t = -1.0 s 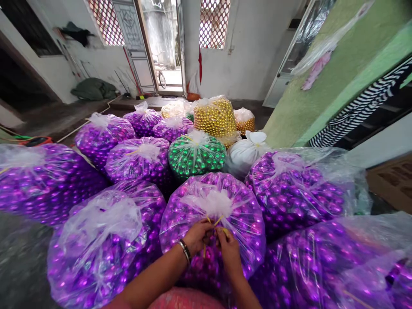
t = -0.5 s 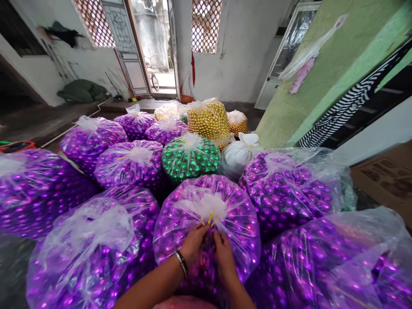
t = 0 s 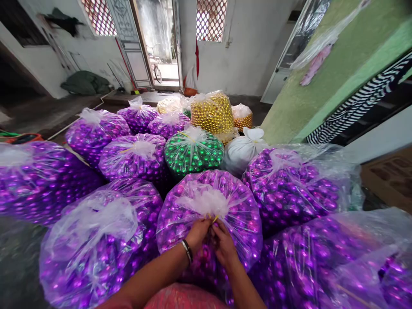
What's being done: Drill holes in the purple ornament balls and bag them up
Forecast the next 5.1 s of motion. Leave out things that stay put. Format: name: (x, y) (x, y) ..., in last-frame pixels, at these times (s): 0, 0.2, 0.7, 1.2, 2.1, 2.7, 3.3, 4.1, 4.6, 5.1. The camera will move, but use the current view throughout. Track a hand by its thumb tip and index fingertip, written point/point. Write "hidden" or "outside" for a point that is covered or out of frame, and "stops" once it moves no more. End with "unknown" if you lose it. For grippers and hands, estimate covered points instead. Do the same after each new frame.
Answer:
yellow tie string: (213, 220) (213, 222) (217, 216) (225, 222) (210, 221) (213, 214) (214, 223) (223, 225) (213, 214) (220, 223)
left hand: (217, 217)/(214, 227) (216, 222)/(214, 228) (215, 219)/(210, 222) (206, 212)/(205, 213) (215, 225)/(217, 229) (218, 216)/(216, 221) (211, 219)/(216, 213) (215, 219)/(220, 216) (213, 214)/(217, 217) (215, 219)/(216, 220)
right hand: (212, 221)/(208, 221) (208, 227)/(207, 224) (225, 216)/(230, 219) (229, 234)/(236, 241) (213, 214)/(215, 218) (215, 214)/(215, 216) (215, 220)/(215, 219) (219, 222)/(217, 217) (215, 221)/(216, 218) (216, 211)/(217, 208)

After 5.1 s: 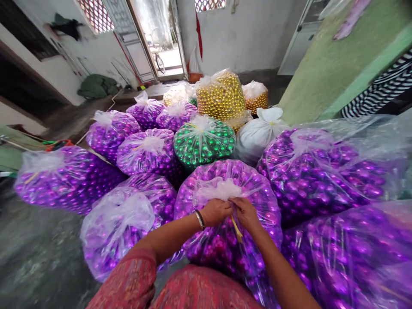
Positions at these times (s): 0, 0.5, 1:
yellow tie string: (233, 215) (231, 211) (227, 204)
left hand: (228, 211)/(229, 212) (228, 202)/(233, 202) (223, 206)/(226, 209)

